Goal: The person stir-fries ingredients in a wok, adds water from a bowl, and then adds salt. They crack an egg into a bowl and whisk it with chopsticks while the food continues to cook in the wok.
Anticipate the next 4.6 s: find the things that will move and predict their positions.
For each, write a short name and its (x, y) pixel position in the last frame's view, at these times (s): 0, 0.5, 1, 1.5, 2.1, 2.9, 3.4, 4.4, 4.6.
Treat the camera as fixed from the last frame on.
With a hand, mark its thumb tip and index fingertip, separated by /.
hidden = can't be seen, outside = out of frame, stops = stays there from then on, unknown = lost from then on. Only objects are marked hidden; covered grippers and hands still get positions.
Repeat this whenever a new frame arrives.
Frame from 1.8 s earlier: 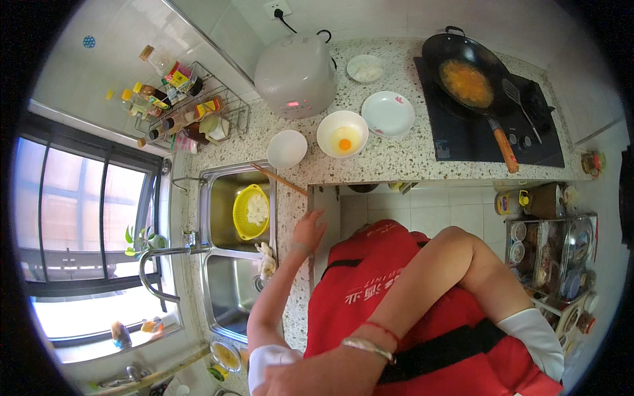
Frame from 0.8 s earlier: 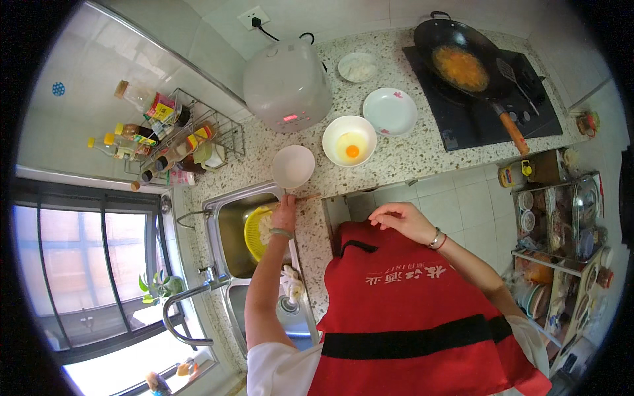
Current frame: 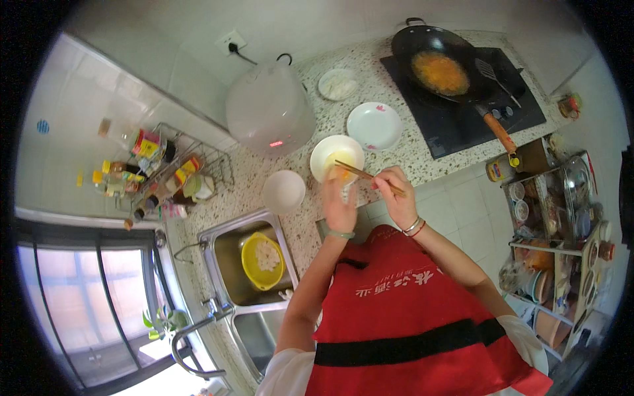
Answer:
pair of wooden chopsticks: (369, 177) (387, 170) (408, 176) (460, 169) (497, 166) (496, 159) (496, 173) (498, 163) (498, 161)
white bowl with egg: (337, 159) (336, 160) (350, 181) (407, 193) (441, 183) (443, 183) (444, 185) (446, 174) (446, 172)
left hand: (350, 186)/(336, 173) (332, 181)/(319, 173) (341, 202)/(329, 197) (396, 210)/(378, 204) (437, 198)/(411, 190) (439, 201)/(412, 190) (442, 203)/(413, 192) (444, 189)/(414, 176) (445, 188)/(414, 176)
right hand: (379, 180)/(377, 180) (400, 164)/(397, 172) (426, 162)/(418, 166) (478, 153)/(471, 163) (512, 143)/(505, 156) (515, 142)/(507, 154) (515, 143)/(508, 156) (516, 133)/(508, 148) (516, 133)/(508, 147)

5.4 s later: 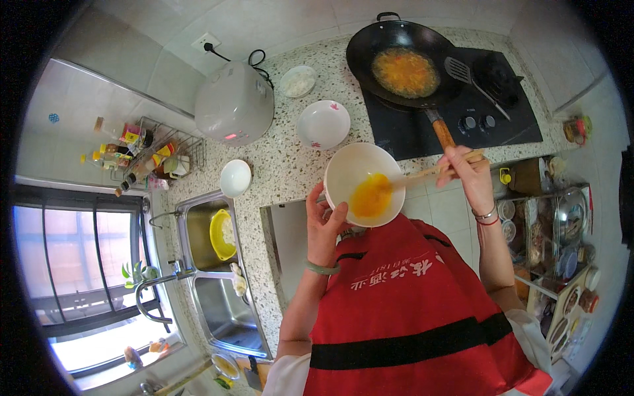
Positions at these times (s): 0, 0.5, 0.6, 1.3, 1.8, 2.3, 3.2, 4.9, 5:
pair of wooden chopsticks: (432, 173) (426, 182) (430, 171) (428, 186) (429, 173) (433, 176) (430, 182) (431, 168) (433, 169)

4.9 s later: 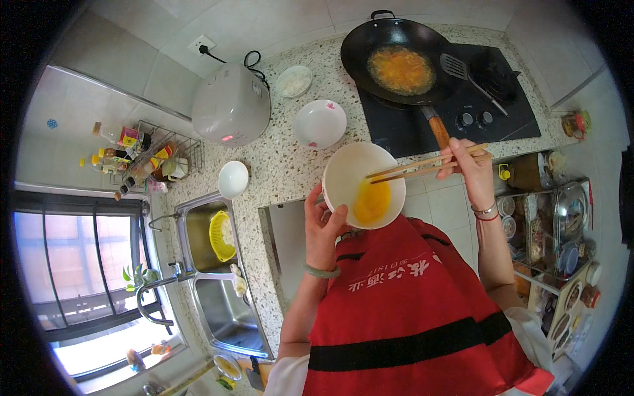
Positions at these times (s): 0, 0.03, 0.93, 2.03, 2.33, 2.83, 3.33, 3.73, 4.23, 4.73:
pair of wooden chopsticks: (428, 165) (430, 167) (430, 175) (432, 180) (434, 174) (431, 166) (432, 174) (429, 165) (431, 172) (430, 178)

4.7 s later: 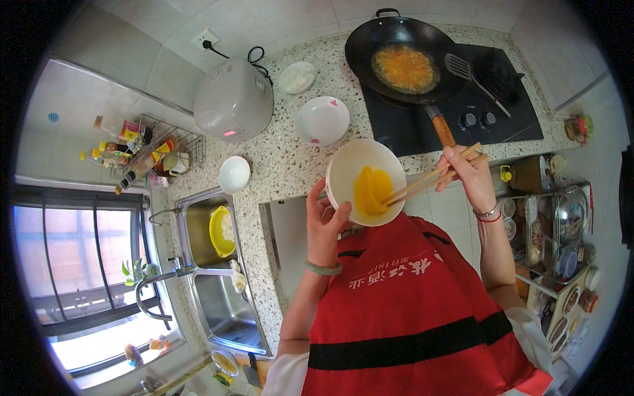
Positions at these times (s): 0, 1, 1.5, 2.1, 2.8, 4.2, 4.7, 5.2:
pair of wooden chopsticks: (432, 177) (433, 161) (433, 161) (437, 168) (430, 158) (433, 175) (433, 157) (433, 172)

